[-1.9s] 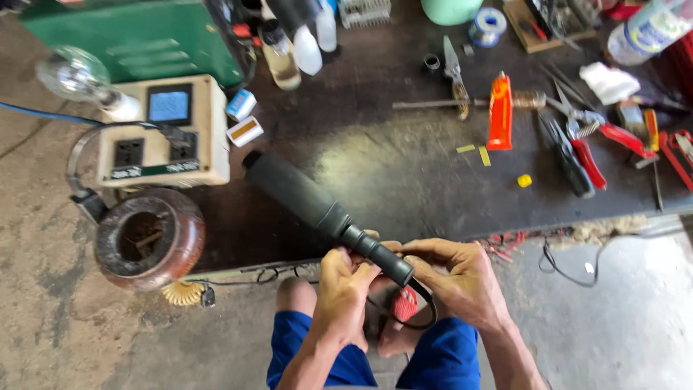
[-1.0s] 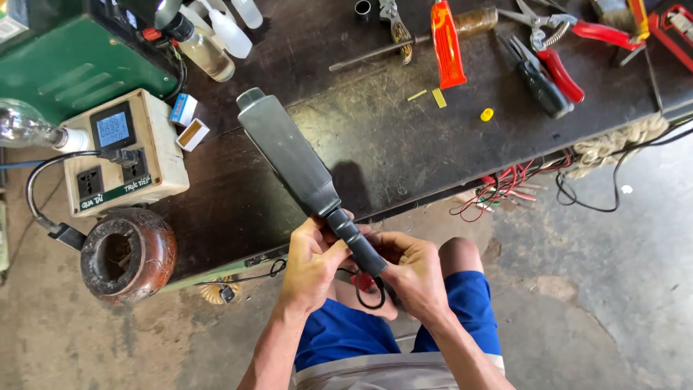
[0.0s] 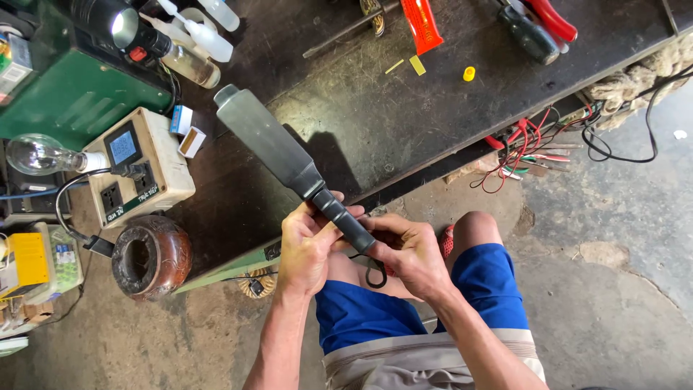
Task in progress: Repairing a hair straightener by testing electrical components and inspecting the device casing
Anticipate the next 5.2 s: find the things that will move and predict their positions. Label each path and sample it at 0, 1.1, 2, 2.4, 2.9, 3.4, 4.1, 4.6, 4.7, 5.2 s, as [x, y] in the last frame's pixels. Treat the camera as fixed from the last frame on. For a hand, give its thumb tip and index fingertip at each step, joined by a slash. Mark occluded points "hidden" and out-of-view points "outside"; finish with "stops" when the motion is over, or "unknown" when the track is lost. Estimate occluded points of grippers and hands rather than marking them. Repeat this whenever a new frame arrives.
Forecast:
black hair straightener: [301, 178] [299, 181] [300, 193] [295, 197] [300, 182] [311, 165] [311, 158] [341, 149] [340, 144] [325, 150]
left hand: [348, 217]/[342, 198] [331, 220]/[334, 203] [344, 240]/[340, 208] [362, 250]/[355, 219] [354, 237]/[351, 208] [356, 225]/[351, 190] [364, 242]/[360, 200] [360, 237]/[362, 197] [348, 228]/[361, 202] [155, 181]/[150, 159]
right hand: [356, 249]/[356, 228] [350, 238]/[349, 229] [349, 266]/[344, 252] [363, 247]/[358, 247] [378, 273]/[350, 236] [370, 256]/[365, 214] [365, 259]/[365, 207] [390, 257]/[392, 202] [385, 255]/[382, 199] [366, 238]/[353, 214]

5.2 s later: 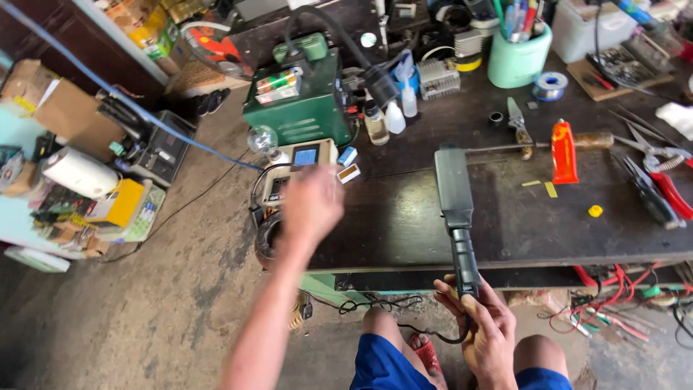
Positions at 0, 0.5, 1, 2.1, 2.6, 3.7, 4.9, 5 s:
left hand: [333, 188]/[338, 173] [300, 175]/[294, 175] [311, 167]/[310, 156] [467, 286]/[465, 279] [467, 286]/[463, 281] stops

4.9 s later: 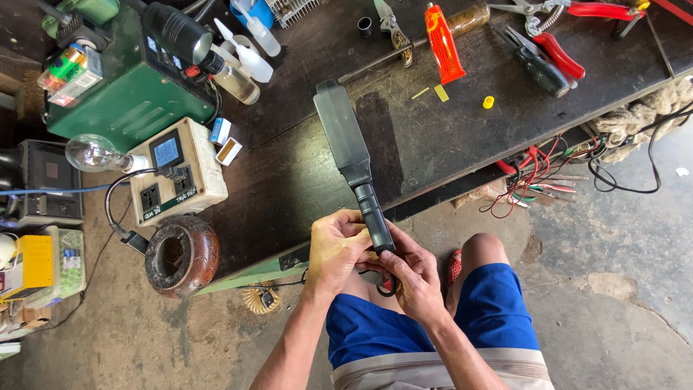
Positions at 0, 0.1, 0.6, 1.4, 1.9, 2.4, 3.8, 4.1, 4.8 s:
black hair straightener: [355, 170] [355, 170] [356, 171] [356, 173] [358, 172] [365, 172] [387, 182] [362, 172] [370, 211]
black power plug with cord: [173, 173] [173, 173] [173, 173] [173, 173] [166, 177] [170, 175] [155, 378] outside hidden
left hand: [382, 226]/[376, 225] [382, 226]/[375, 226] [377, 224]/[378, 224] [329, 223]/[338, 213] [152, 184]/[153, 165] [162, 169]/[155, 177] [135, 360]/[137, 371] [256, 366]/[261, 388] [403, 266]/[413, 253]
right hand: [384, 254]/[381, 219] [384, 255]/[381, 220] [384, 254]/[379, 220] [386, 256]/[381, 221] [387, 255]/[379, 226] [392, 253]/[385, 221] [408, 257]/[401, 232] [390, 253]/[381, 234] [411, 285]/[400, 255]

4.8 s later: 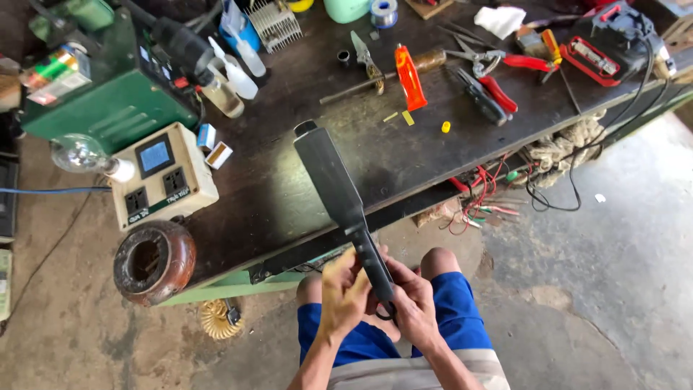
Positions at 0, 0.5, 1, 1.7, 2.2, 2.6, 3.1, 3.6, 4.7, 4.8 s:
black hair straightener: [346, 214] [350, 212] [330, 238] [355, 246] [369, 237] [464, 178] hidden hidden hidden hidden
left hand: [376, 261]/[385, 251] [379, 272]/[392, 250] [298, 258]/[364, 250] [358, 258]/[404, 281] [349, 264]/[394, 242] [475, 188]/[496, 130] outside unknown
right hand: [382, 282]/[372, 257] [393, 275]/[377, 263] [386, 291]/[366, 277] [384, 312]/[385, 295] [432, 324]/[407, 320] [496, 217]/[558, 165] unknown

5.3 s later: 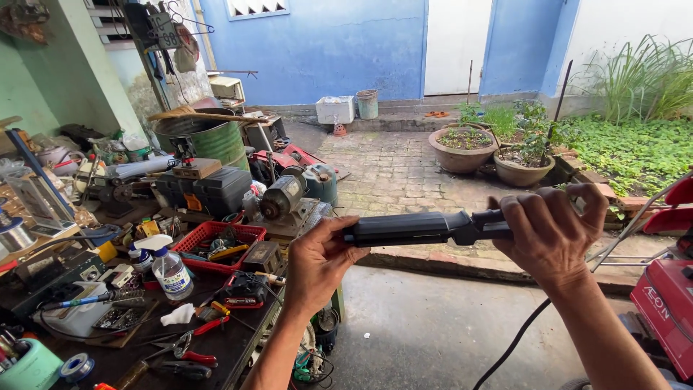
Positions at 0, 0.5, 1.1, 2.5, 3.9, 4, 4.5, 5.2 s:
black hair straightener: [450, 227] [460, 235] [456, 236] [458, 250] [427, 241] [426, 242] [432, 238] [434, 232]
left hand: [369, 252]/[358, 222] [376, 257]/[368, 232] [377, 261]/[369, 236] [381, 276]/[370, 256] [347, 232]/[345, 233] [347, 234]/[343, 237] [355, 235]/[348, 239] [346, 226]/[346, 230]
right hand: [485, 226]/[509, 206] [499, 204]/[517, 219] [492, 223]/[516, 220] [480, 251]/[504, 233] [454, 223]/[474, 217] [453, 229]/[476, 223] [461, 219]/[488, 222] [469, 214]/[487, 217]

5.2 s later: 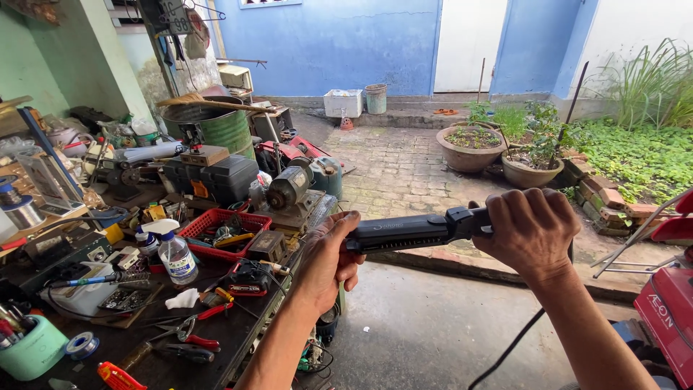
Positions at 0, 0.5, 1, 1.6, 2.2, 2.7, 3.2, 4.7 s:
black hair straightener: [446, 227] [442, 230] [449, 230] [447, 229] [445, 231] [440, 245] [444, 264] [319, 346]
left hand: [357, 217]/[356, 221] [355, 225]/[350, 221] [354, 222]/[353, 223] [354, 223]/[352, 222] [349, 219]/[352, 223] [361, 261]/[363, 234] [366, 283]/[361, 255] outside/[186, 377]
right hand: [482, 210]/[501, 215] [474, 204]/[494, 219] [485, 210]/[502, 219] [479, 205]/[500, 220] [473, 219]/[496, 220] [466, 254]/[478, 223] [468, 244]/[492, 250] [373, 355]/[360, 322]

